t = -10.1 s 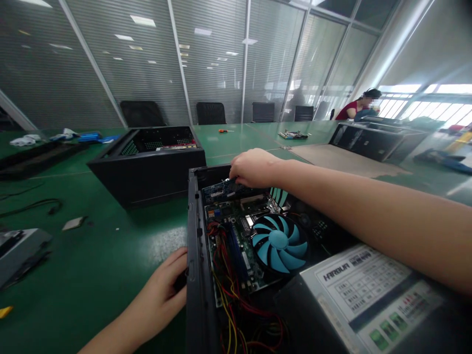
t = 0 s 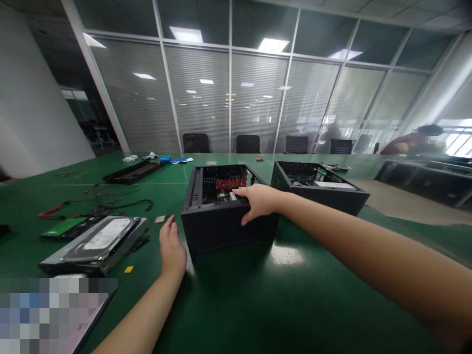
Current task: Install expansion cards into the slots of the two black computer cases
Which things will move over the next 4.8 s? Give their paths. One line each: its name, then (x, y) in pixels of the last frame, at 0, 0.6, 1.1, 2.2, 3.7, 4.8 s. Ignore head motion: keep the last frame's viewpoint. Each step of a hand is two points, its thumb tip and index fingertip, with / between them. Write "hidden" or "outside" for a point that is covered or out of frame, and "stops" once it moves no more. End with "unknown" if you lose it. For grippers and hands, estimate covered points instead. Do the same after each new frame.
black computer case with blue fan: (319, 192) (319, 192) (314, 197) (336, 309) stops
black computer case with red card inside: (227, 208) (219, 181) stops
dark expansion card: hidden hidden hidden (278, 224) (267, 214) (271, 214)
left hand: (172, 226)/(175, 216) (194, 227)/(195, 220) (197, 227)/(198, 223) (205, 229)/(205, 225) (224, 244)/(220, 235) (224, 245)/(220, 236)
right hand: (242, 224)/(233, 190) (258, 183)/(263, 168) (302, 194)/(310, 189) unknown

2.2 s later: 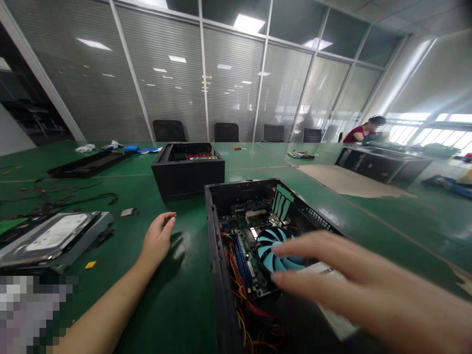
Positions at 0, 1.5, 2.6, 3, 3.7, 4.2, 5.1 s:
dark expansion card: (247, 207) (235, 199) (239, 199) (241, 205) stops
left hand: (173, 219)/(176, 215) (194, 231)/(191, 223) (194, 231)/(191, 224) (195, 230)/(192, 223) (194, 231)/(191, 223) (194, 232)/(191, 224) (188, 231)/(187, 224)

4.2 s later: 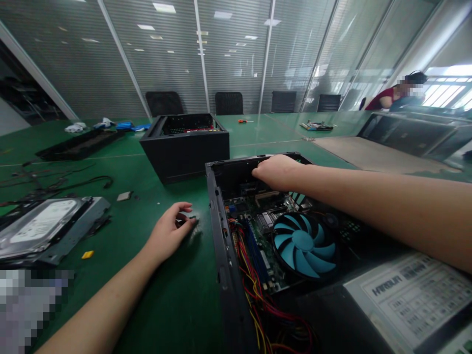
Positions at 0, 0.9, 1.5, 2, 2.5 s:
black computer case with blue fan: (308, 261) (308, 261) (303, 222) (300, 199) (292, 158)
left hand: (196, 218)/(193, 208) (189, 217)/(187, 208) (193, 225)/(193, 224) (192, 226)/(194, 226) (195, 228)/(195, 227)
right hand: (268, 179)/(261, 179) (271, 212)/(264, 192) unknown

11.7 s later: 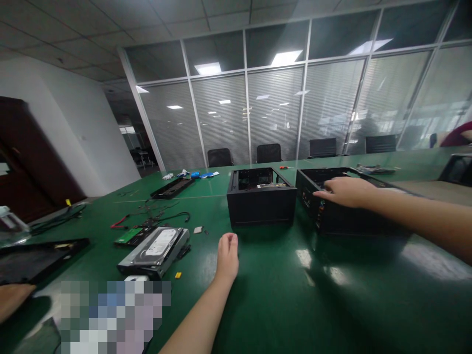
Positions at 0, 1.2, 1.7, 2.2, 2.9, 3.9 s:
black computer case with blue fan: (347, 202) (393, 259) (406, 292) (422, 332) stops
dark expansion card: hidden hidden (318, 233) (307, 239) (304, 239) (308, 232)
left hand: (234, 236)/(236, 237) (236, 235)/(237, 237) (236, 234)/(236, 233) (237, 236)/(235, 235) (251, 248)/(247, 247) (255, 252)/(252, 254)
right hand: (315, 195)/(325, 193) (387, 297)/(392, 274) unknown

